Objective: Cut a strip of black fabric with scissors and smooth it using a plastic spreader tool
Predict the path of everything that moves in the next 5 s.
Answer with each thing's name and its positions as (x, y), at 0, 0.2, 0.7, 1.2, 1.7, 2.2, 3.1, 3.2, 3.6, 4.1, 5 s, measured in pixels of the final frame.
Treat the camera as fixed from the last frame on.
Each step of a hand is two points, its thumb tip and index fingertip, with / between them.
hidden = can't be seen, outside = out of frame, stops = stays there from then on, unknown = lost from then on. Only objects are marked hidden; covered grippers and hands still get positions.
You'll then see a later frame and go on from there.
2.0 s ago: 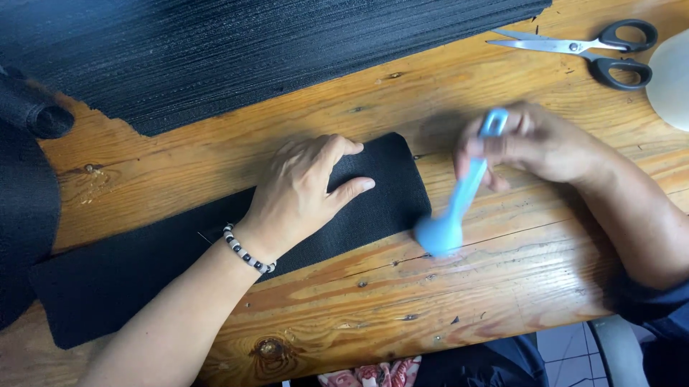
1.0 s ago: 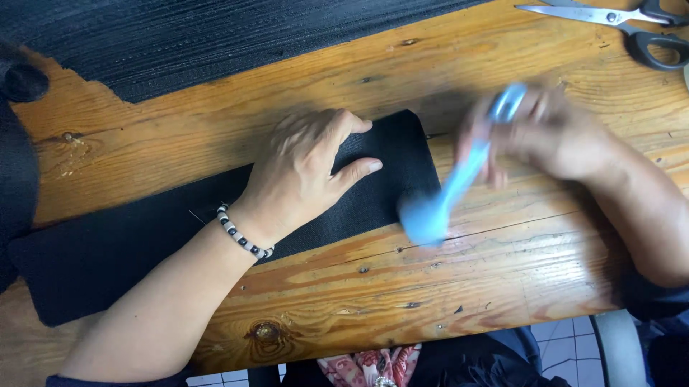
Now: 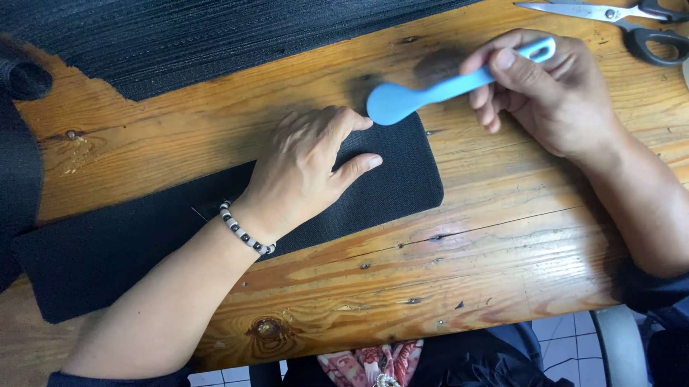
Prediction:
light blue plastic brush: (450, 88) (452, 107) (475, 77) (457, 111) (457, 106) (457, 121) (452, 134) (461, 198) (466, 101) (461, 133) (483, 180)
left hand: (379, 160)/(363, 134) (379, 160)/(360, 140) (366, 143)/(362, 134) (366, 141)/(362, 132) (369, 141)/(365, 132) (369, 141)/(365, 132) (360, 136)/(362, 132) stops
right hand: (497, 59)/(466, 67) (498, 70)/(470, 85) (541, 31)/(509, 50) (507, 71)/(478, 84) (501, 58)/(485, 84) (498, 81)/(483, 90) (490, 86)/(476, 107) (472, 159)/(461, 182) (512, 54)/(497, 82) (504, 77)/(485, 101) (494, 131)/(482, 164)

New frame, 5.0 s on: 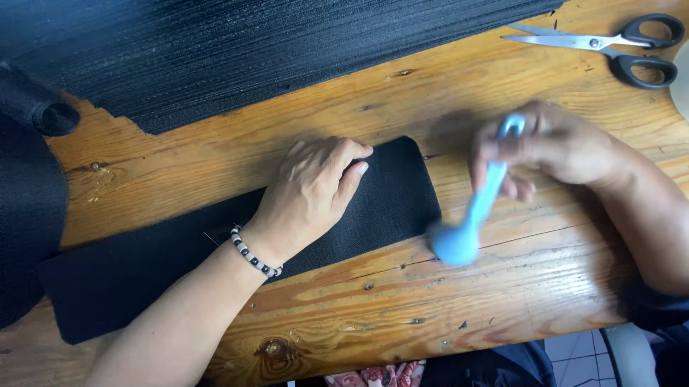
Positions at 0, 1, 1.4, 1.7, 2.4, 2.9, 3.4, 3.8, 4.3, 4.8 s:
light blue plastic brush: (479, 202) (469, 163) (470, 198) (478, 84) (471, 79) (459, 95) (468, 74) (460, 86) (450, 135) (494, 108)
black fabric strip with rounded corners: (242, 240) (242, 240) (242, 240) (242, 240) (242, 240) (242, 240) (242, 240) (242, 240) (242, 240) (255, 233)
left hand: (362, 165)/(363, 160) (363, 165)/(363, 158) (362, 164)/(363, 159) (362, 165)/(362, 161) (362, 167)/(363, 158) (363, 164)/(360, 157) (364, 164)/(361, 157) (364, 166)/(360, 157) (366, 166)/(363, 157) (351, 179)/(342, 138)
right hand: (487, 157)/(478, 186) (514, 105)/(492, 133) (492, 147)/(476, 175) (541, 48)/(507, 66) (532, 32)/(492, 55) (513, 54)/(480, 76) (527, 45)/(490, 63) (513, 66)/(473, 75) (492, 92)/(465, 119) (539, 51)/(504, 91)

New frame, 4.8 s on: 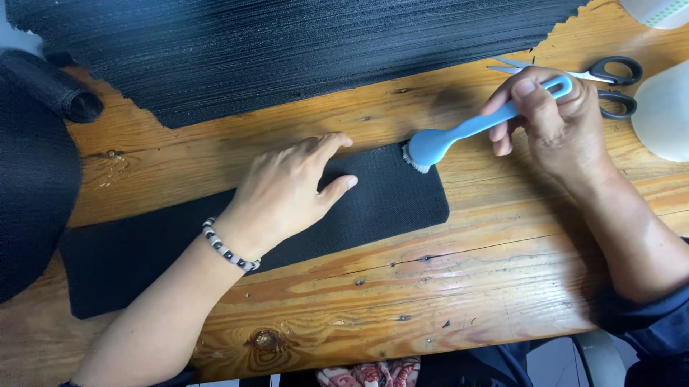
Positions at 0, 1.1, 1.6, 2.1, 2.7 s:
light blue plastic brush: (478, 125) (466, 96) (471, 118) (441, 143) (443, 198)
black fabric strip with rounded corners: (256, 228) (276, 212) stops
left hand: (350, 180)/(345, 144) (354, 173)/(359, 153) stops
right hand: (515, 79)/(487, 111) (515, 75)/(481, 84) (517, 77)/(488, 106) (488, 122)/(478, 136) (465, 159)/(452, 186)

